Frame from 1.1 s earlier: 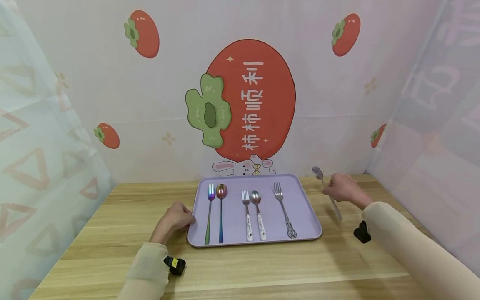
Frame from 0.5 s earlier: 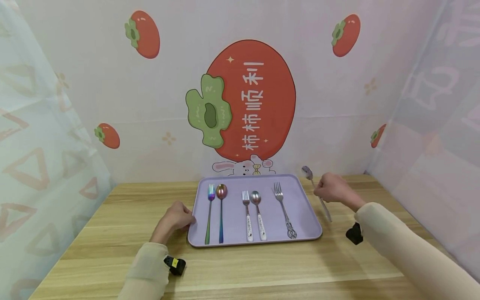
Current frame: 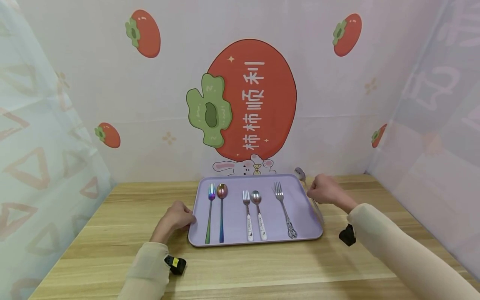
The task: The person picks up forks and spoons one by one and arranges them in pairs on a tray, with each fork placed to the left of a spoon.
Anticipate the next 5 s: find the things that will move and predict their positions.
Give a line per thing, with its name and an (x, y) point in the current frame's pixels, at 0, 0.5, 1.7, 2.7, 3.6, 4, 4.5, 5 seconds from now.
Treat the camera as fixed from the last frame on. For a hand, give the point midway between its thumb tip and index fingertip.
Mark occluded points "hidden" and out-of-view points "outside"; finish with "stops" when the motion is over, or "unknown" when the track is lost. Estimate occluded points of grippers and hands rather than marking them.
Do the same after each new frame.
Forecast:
plain silver spoon: (310, 196) (303, 200) (297, 208) (296, 210) stops
right hand: (314, 196) (305, 202) (298, 207) (298, 210) stops

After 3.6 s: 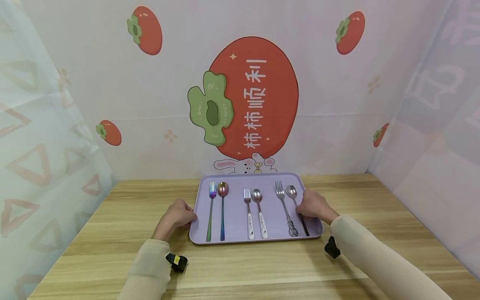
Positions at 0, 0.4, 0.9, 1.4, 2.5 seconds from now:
right hand: (299, 211) (299, 211) (298, 211) (298, 211) (305, 201)

